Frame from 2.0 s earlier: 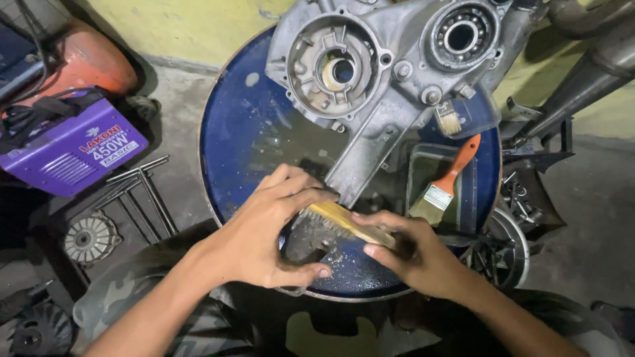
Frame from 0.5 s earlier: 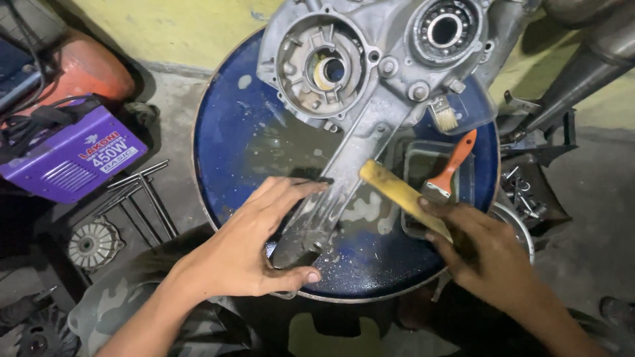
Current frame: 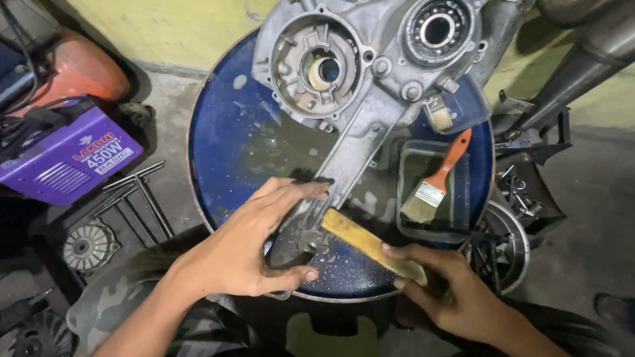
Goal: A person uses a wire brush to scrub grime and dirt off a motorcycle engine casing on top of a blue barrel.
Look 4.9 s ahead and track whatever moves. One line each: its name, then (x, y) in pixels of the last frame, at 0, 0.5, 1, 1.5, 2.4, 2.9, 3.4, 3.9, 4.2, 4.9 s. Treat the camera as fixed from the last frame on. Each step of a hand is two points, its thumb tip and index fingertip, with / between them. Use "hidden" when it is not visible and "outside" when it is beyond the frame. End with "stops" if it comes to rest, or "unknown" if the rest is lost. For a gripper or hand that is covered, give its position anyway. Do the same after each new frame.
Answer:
yellow wooden wire brush: (373, 246) (395, 221) (383, 228) (373, 237) (374, 236) (397, 238) (387, 235) (387, 240) (376, 235) (391, 251)
right hand: (399, 279)/(385, 247) (417, 263)/(412, 230) (412, 263)/(399, 227) (405, 275)/(388, 240) (406, 273)/(389, 233) (438, 288)/(413, 230) (426, 283)/(404, 231) (434, 293)/(405, 238) (413, 285)/(390, 232) (434, 304)/(397, 241)

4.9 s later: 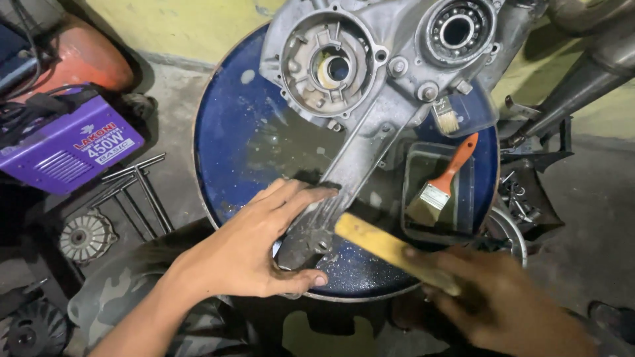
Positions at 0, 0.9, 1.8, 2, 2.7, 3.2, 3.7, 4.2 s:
yellow wooden wire brush: (395, 252) (393, 227) (399, 259) (397, 238) (379, 246) (384, 249) (386, 256) (394, 249)
right hand: (437, 306)/(402, 242) (419, 276)/(402, 227) (446, 315)/(412, 250) (435, 296)/(409, 241) (413, 295)/(393, 241) (416, 301)/(397, 245) (419, 311)/(390, 256) (427, 303)/(401, 252)

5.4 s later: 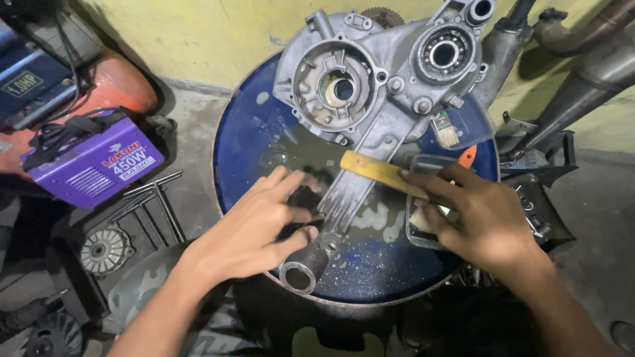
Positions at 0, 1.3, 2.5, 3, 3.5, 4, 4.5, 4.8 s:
yellow wooden wire brush: (392, 178) (391, 143) (418, 182) (374, 164) (381, 187) (367, 169) (366, 189) (336, 175)
left hand: (315, 235)/(311, 227) (325, 202)/(331, 168) (319, 215)/(344, 170) (318, 211)/(326, 196) (320, 213)/(334, 190) (321, 213)/(327, 194) (322, 205)/(311, 203) (325, 207)/(311, 203)
right hand: (424, 203)/(407, 174) (424, 169)/(411, 140) (449, 201)/(433, 178) (406, 192)/(397, 166) (408, 213)/(399, 193) (388, 192)/(382, 184) (386, 213)/(383, 211) (359, 196)/(354, 193)

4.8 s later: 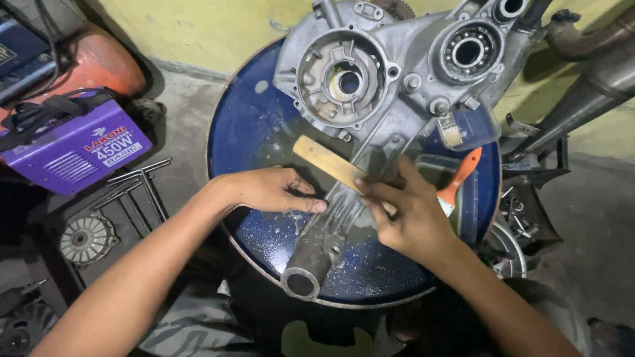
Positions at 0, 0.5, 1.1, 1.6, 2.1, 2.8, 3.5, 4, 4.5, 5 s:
yellow wooden wire brush: (342, 173) (414, 192) (354, 174) (392, 155) (399, 202) (337, 158) (382, 197) (334, 172) (396, 165) (350, 184)
left hand: (329, 206)/(312, 199) (325, 210)/(330, 190) (331, 203)/(333, 196) (332, 211)/(328, 200) (343, 156)/(340, 179) (304, 220)/(334, 188) (329, 137)/(333, 186) (303, 191)/(328, 188) (340, 171)/(325, 190) (301, 195)/(330, 187)
right hand: (365, 196)/(361, 192) (442, 221)/(435, 200) (378, 198)/(370, 199) (414, 185)/(411, 167) (426, 229)/(416, 208) (357, 186)/(351, 178) (413, 228)/(405, 207) (355, 202)/(349, 190) (424, 198)/(423, 186) (377, 215)/(368, 207)

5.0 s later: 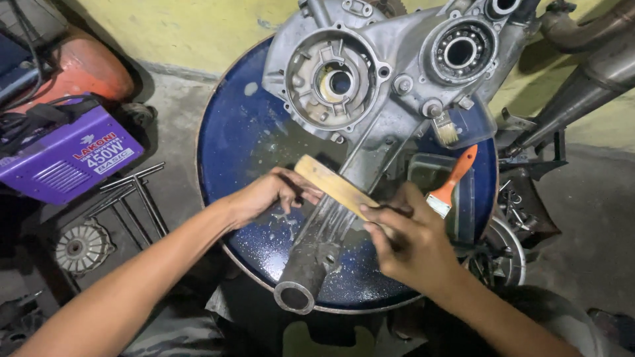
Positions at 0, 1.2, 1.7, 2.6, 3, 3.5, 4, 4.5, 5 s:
yellow wooden wire brush: (344, 193) (348, 197) (316, 169) (348, 192) (329, 170) (409, 192) (366, 188) (362, 170) (400, 197)
left hand: (296, 204)/(326, 193) (288, 197)/(304, 196) (305, 216)/(330, 204) (289, 208)/(317, 209) (322, 223)/(340, 198) (346, 174)/(330, 194) (315, 220)/(336, 200) (330, 215)/(332, 195) (328, 168)/(331, 199)
right hand: (373, 224)/(364, 217) (382, 236)/(377, 211) (348, 203)/(332, 184) (380, 232)/(374, 210) (354, 204)/(348, 195) (434, 221)/(433, 208) (391, 214)/(387, 215) (385, 193)/(384, 194) (423, 227)/(426, 218)

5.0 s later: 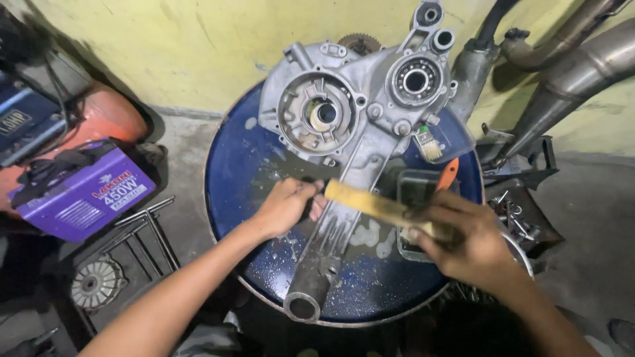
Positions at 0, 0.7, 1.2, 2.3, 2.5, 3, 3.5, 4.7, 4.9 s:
yellow wooden wire brush: (387, 209) (357, 168) (391, 206) (364, 148) (394, 174) (402, 207) (344, 180) (399, 206) (400, 206)
left hand: (321, 188)/(327, 216) (336, 226)/(337, 196) (328, 216)/(341, 198) (342, 205)/(338, 197) (352, 182)/(339, 187) (324, 238)/(338, 194) (323, 236)/(337, 198) (339, 205)/(336, 199) (333, 197)/(332, 207)
right hand: (410, 235)/(412, 226) (381, 197)/(381, 195) (422, 232)/(421, 226) (391, 183)/(393, 180) (423, 201)/(427, 193) (425, 224)/(426, 203) (369, 203)/(371, 207) (425, 230)/(427, 218) (425, 232)/(427, 216)

